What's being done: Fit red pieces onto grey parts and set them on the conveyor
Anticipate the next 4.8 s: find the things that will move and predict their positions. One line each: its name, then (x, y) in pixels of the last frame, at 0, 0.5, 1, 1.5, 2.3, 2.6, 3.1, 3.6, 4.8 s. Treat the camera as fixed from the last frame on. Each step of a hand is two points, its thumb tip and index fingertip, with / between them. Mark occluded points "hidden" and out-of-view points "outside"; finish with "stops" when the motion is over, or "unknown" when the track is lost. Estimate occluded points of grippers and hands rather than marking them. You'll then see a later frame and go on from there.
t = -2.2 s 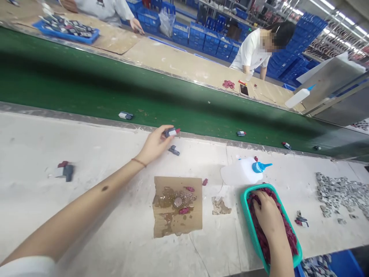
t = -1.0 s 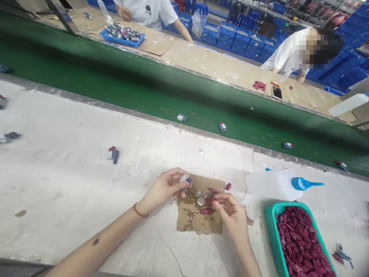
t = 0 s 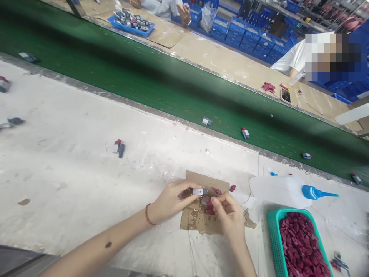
grey plastic part: (199, 192) (200, 197) (205, 201) (211, 143) (246, 126) stops
grey plastic part: (207, 122) (207, 122) (207, 122) (207, 122) (253, 143) (241, 157) (204, 182) (191, 179) (197, 192)
small red piece: (210, 202) (208, 198) (211, 200) (217, 139) (251, 126) stops
small red piece: hidden hidden hidden hidden hidden (352, 262) (248, 216) (202, 202) (207, 195)
left hand: (198, 193)/(201, 191) (200, 198)/(206, 196) (200, 202)/(208, 200) (204, 138)/(200, 134) (247, 142)/(250, 141) (231, 151)/(234, 153) (204, 183)/(199, 177) (199, 184)/(195, 176) (202, 191)/(201, 203)
right hand: (212, 196)/(215, 208) (212, 190)/(213, 203) (208, 194)/(207, 205) (287, 232)/(280, 221) (291, 231)/(285, 224) (307, 241)/(291, 224) (230, 207)/(229, 204) (211, 203)/(204, 202) (210, 196)/(209, 197)

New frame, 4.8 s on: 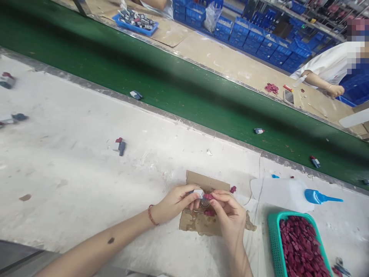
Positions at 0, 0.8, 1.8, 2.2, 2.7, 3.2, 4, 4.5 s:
grey plastic part: (198, 194) (207, 200) (233, 122) stops
grey plastic part: (136, 95) (136, 95) (178, 112) (199, 135) (210, 183) (199, 180) (204, 191) (204, 194)
small red piece: (208, 197) (221, 204) (234, 117) stops
small red piece: hidden hidden hidden (322, 245) (220, 206) (205, 200) (213, 190) (210, 194)
left hand: (202, 192)/(201, 204) (209, 199)/(205, 207) (179, 113)/(176, 109) (188, 127)/(194, 132) (208, 184)/(205, 177) (205, 185)/(200, 180) (203, 190)/(212, 199) (204, 195)/(203, 206)
right hand: (211, 198)/(209, 198) (213, 199)/(207, 199) (282, 232)/(276, 231) (298, 234)/(289, 228) (214, 203)/(208, 202) (207, 205)/(203, 215) (213, 193)/(212, 194) (210, 196)/(206, 201)

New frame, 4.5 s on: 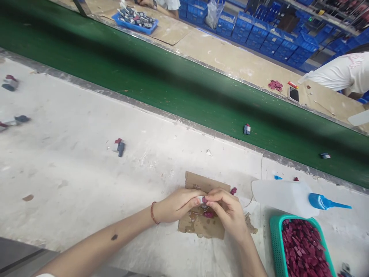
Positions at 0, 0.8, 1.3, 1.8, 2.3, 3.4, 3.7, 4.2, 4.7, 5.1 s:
grey plastic part: (199, 199) (229, 124) stops
small red piece: (205, 200) (233, 126) stops
left hand: (202, 198)/(202, 208) (220, 153)/(226, 140) (229, 243)/(249, 246) outside outside (196, 203)/(226, 189) (184, 176)/(206, 180) (185, 180)/(192, 193) (191, 184)/(192, 195) (189, 182)/(190, 194)
right hand: (208, 199)/(205, 204) (239, 186)/(233, 183) unknown

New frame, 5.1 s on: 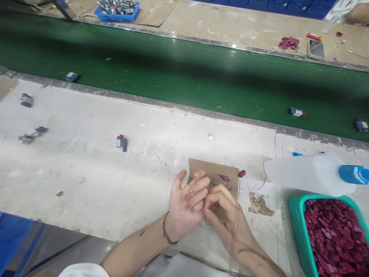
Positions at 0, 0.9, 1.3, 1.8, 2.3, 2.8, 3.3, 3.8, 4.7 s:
left hand: (191, 168)/(191, 179) (190, 167)/(190, 178) (189, 168)/(192, 172) (191, 169)/(195, 171) (192, 170)/(198, 171) (187, 165)/(196, 167) (183, 160)/(196, 158) (183, 162)/(191, 158) (171, 159)/(174, 157)
right hand: (205, 206)/(205, 214) (207, 200)/(205, 209) (211, 205)/(203, 199) (213, 197)/(211, 188) (220, 195)/(218, 187) (222, 194)/(210, 187) (222, 192)/(213, 192) (220, 194)/(211, 187) (195, 218)/(188, 199)

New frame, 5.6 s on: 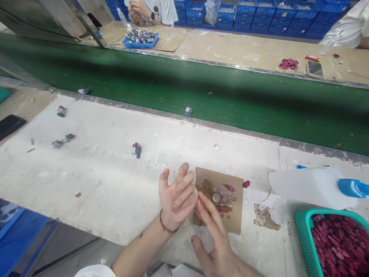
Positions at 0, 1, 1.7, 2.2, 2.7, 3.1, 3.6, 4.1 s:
grey plastic part: (189, 112) (189, 112) (223, 124) (226, 124) (205, 171) (202, 178) (199, 175) (199, 179)
small red piece: hidden hidden hidden hidden (338, 245) (243, 194) (221, 197) (220, 196)
left hand: (173, 167)/(177, 174) (173, 163)/(185, 191) (231, 131)/(232, 124) (226, 123)/(231, 122) (210, 174)/(208, 171) (206, 181)/(207, 179) (201, 178)/(205, 170) (204, 183)/(211, 173)
right hand: (195, 234)/(197, 202) (218, 245)/(222, 207) (230, 211)/(220, 203) (327, 234)/(317, 232) (349, 242)/(331, 236) (240, 190)/(239, 199) (216, 193)/(218, 204) (215, 193)/(219, 207)

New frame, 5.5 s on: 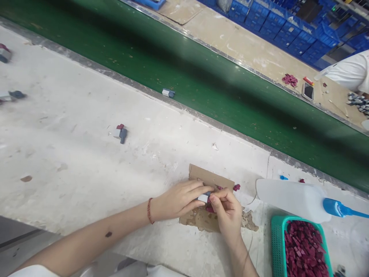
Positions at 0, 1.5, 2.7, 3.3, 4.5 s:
grey plastic part: (204, 197) (247, 123) stops
grey plastic part: (168, 93) (203, 111) (199, 188) (202, 194) (210, 204)
small red piece: (210, 200) (254, 128) stops
left hand: (206, 203)/(213, 193) (202, 111)/(201, 112) (204, 186)/(205, 173) (204, 187)/(206, 190) (207, 201)/(208, 206)
right hand: (211, 193)/(212, 203) (288, 246)/(279, 237) (214, 205)/(208, 211) (213, 201)/(208, 209) (217, 204)/(211, 206)

